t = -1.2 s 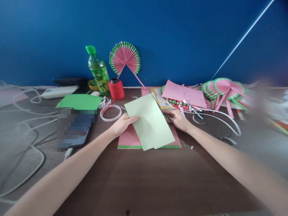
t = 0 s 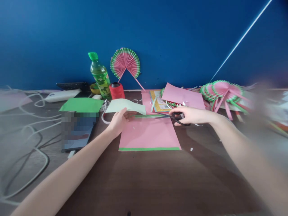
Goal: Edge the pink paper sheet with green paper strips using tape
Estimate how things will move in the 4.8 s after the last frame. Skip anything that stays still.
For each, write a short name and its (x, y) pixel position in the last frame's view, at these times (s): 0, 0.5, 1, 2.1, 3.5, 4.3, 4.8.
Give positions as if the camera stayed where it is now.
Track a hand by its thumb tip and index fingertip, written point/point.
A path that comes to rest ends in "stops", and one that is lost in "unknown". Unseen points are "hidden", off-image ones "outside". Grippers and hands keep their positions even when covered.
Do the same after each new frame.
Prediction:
light green paper sheet: (126, 107) (128, 101) (136, 88) (149, 108) stops
black-handled scissors: (172, 116) (187, 107) hidden (185, 106) stops
white tape roll: (107, 117) (107, 117) (107, 117) (113, 115) (140, 106) (143, 99) (141, 93)
left hand: (126, 108)/(131, 109) (130, 108)/(133, 110) (133, 93)/(136, 95) (123, 111)/(120, 108) (144, 99)/(146, 101) (145, 100)/(150, 93) (148, 98)/(149, 90)
right hand: (175, 124)/(169, 117) (195, 109)/(184, 108) (186, 101)/(182, 101) (152, 102)/(148, 104) (152, 96)/(151, 96) (146, 101)/(145, 98) (147, 98)/(147, 97)

